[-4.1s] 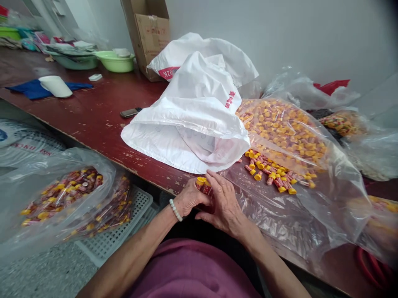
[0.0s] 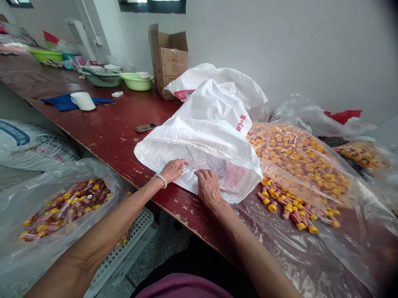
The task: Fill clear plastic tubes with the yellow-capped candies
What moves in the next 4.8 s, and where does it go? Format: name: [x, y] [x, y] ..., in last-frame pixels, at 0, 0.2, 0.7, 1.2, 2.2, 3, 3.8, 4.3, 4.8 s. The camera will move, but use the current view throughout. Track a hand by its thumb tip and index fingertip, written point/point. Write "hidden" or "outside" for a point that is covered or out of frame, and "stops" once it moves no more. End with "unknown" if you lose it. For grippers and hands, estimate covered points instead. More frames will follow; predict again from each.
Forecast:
bunch of clear plastic tubes: [190, 174] [185, 171] [187, 179] [184, 176] [183, 193] [174, 185] [205, 204] [210, 205] [217, 216]
left hand: [181, 168]/[189, 167] [178, 171]/[188, 165] [183, 184]/[193, 170] [188, 175]/[188, 171] [190, 191]/[193, 183] [181, 189]/[183, 176] [214, 216]/[213, 199] [225, 219]/[220, 201] [227, 228]/[230, 212]
right hand: [200, 180]/[193, 173] [192, 178]/[181, 172] [187, 180]/[184, 174] [195, 175]/[194, 167] [202, 194]/[204, 181] [201, 186]/[202, 179] [205, 215]/[201, 195] [273, 207]/[276, 203] [284, 210]/[276, 202]

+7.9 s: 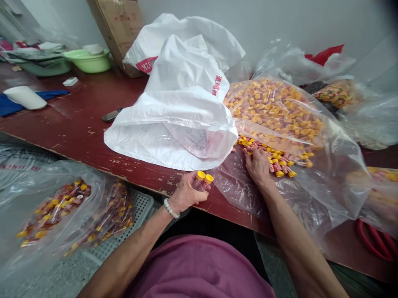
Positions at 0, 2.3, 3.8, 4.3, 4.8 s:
bunch of clear plastic tubes: [201, 183] hidden [175, 196] hidden hidden

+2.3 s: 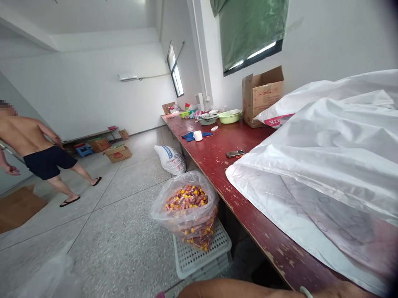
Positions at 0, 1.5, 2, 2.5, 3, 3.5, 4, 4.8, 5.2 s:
bunch of clear plastic tubes: hidden hidden hidden hidden hidden hidden [269, 207] [268, 222] [265, 210]

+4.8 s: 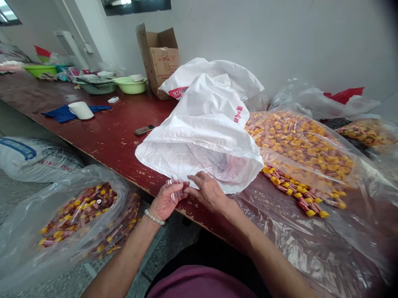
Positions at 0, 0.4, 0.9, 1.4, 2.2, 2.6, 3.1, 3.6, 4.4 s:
bunch of clear plastic tubes: [176, 190] [173, 180] [180, 189] [182, 183] [206, 193] [215, 197] [220, 202] [225, 206] [224, 211]
yellow-capped candy: hidden hidden hidden hidden hidden hidden [282, 197] [273, 195] [231, 208]
left hand: [184, 187]/[183, 185] [184, 179]/[181, 176] [182, 181]/[189, 177] [189, 184]/[188, 173] [221, 203]/[213, 187] [231, 211]/[222, 194] [235, 215]/[229, 199] [236, 220]/[234, 204] [234, 227]/[232, 210]
right hand: [190, 187]/[191, 174] [203, 180]/[198, 176] [209, 175]/[211, 168] [200, 188]/[194, 181] [306, 192]/[304, 189] [274, 197]/[279, 185] [281, 199]/[280, 193] [273, 197]/[272, 192] [247, 223]/[233, 207]

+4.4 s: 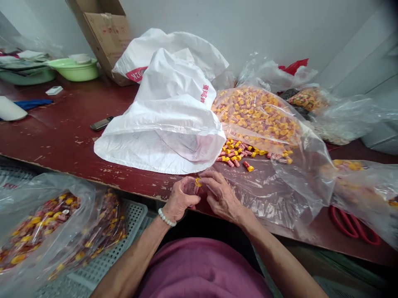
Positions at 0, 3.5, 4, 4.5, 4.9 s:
bunch of clear plastic tubes: [191, 188] hidden hidden [174, 183] [187, 183]

